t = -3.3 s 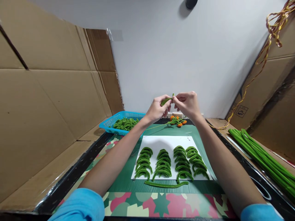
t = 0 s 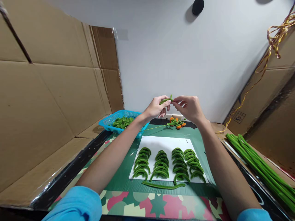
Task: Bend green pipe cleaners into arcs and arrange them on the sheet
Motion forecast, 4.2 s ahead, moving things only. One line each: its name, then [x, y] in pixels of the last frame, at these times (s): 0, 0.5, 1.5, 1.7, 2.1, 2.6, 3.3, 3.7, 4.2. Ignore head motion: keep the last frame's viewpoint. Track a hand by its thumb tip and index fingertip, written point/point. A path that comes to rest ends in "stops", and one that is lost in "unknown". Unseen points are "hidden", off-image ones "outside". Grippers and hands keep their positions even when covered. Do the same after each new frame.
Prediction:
right hand: [173, 103]/[171, 104] [174, 103]/[172, 103] [173, 101]/[170, 104] [173, 100]/[173, 103] [174, 98]/[174, 102] [175, 97]/[177, 104] [175, 98]/[177, 106] [174, 96]/[181, 105] [174, 95]/[180, 104]

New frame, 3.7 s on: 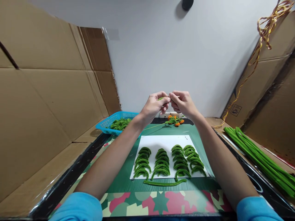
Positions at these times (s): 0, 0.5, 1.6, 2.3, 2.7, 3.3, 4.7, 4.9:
green pipe cleaner leaf: [163, 98] [163, 100] [164, 99] [164, 101] [163, 98] [164, 105] stops
left hand: [172, 99]/[169, 102] [168, 101]/[170, 104] [167, 94]/[170, 102] [172, 100]/[171, 105] [172, 97]/[172, 103] [170, 100]/[172, 103] [171, 98]/[171, 102] [172, 98]/[172, 103]

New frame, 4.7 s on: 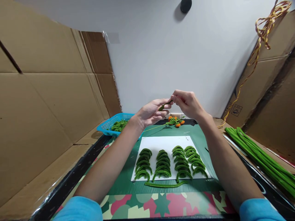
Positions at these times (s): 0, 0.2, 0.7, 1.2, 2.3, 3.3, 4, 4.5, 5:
green pipe cleaner leaf: [163, 107] [162, 106] [163, 103] [163, 100] hidden [161, 100] [168, 97] [170, 99] [172, 97]
left hand: [171, 99]/[171, 103] [172, 99]/[172, 104] [171, 99]/[169, 104] [176, 99]/[173, 104] [171, 104]/[172, 108] [175, 101]/[173, 102] [170, 98]/[171, 100] [176, 102]/[172, 105] [175, 99]/[175, 107]
right hand: [171, 96]/[174, 105] [171, 95]/[176, 105] [168, 93]/[178, 104] [170, 93]/[175, 102] [170, 98]/[177, 107] [171, 97]/[173, 103] [173, 93]/[178, 102] [173, 93]/[176, 100] [172, 91]/[171, 96]

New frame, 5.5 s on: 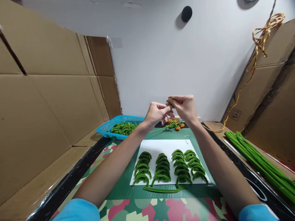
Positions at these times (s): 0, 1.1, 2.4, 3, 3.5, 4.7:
green pipe cleaner leaf: [170, 103] [170, 101] [169, 97] [168, 101] [174, 96] [179, 126]
left hand: [176, 105]/[173, 114] [171, 102]/[171, 110] [169, 101]/[169, 110] [168, 101]/[167, 110] [172, 103]/[171, 99] [172, 116]/[168, 122]
right hand: [168, 99]/[167, 102] [169, 96]/[165, 96] [168, 99]/[166, 94] [172, 99]/[165, 97] [172, 96]/[172, 93] [183, 129]/[177, 127]

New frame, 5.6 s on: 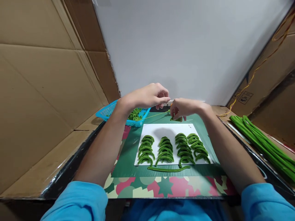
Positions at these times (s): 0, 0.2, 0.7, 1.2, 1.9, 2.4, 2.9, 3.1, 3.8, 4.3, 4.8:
green pipe cleaner leaf: [176, 118] [170, 125] [165, 132] [164, 136] [163, 113] [165, 100] [163, 107] [166, 117] [163, 134] [164, 136] [164, 136]
left hand: [173, 104]/[166, 107] [172, 103]/[166, 107] [171, 107]/[168, 109] [170, 109]/[168, 109] [166, 111]/[157, 116] [162, 104]/[158, 107] [157, 110]/[154, 113] [161, 112]/[158, 112] [162, 109]/[161, 107] stops
right hand: [173, 123]/[174, 120] [169, 129]/[169, 127] [166, 136]/[164, 133] [165, 138]/[162, 137] [164, 114]/[163, 113] [169, 102]/[165, 102] [168, 108]/[163, 109] [169, 119]/[167, 120] [167, 133]/[164, 135] [167, 134]/[161, 136] [164, 138]/[163, 137]

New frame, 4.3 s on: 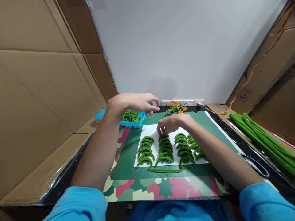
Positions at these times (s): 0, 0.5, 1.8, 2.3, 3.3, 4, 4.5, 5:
long green pipe cleaner: [168, 171] [168, 171] [168, 171] [168, 171] [166, 134] [176, 94] [181, 89] [178, 89]
left hand: [160, 111]/[160, 108] [160, 110]/[160, 108] [160, 110]/[159, 107] [158, 109]/[159, 107] [158, 106]/[159, 102] [163, 103]/[167, 101] [162, 98]/[163, 100] [159, 96]/[157, 100]
right hand: [166, 135]/[161, 137] [164, 138]/[163, 137] [157, 138]/[158, 137] [165, 126]/[164, 131] [180, 141]/[178, 143] [189, 93]/[190, 94] [202, 87]/[200, 90] [200, 88]/[198, 93]

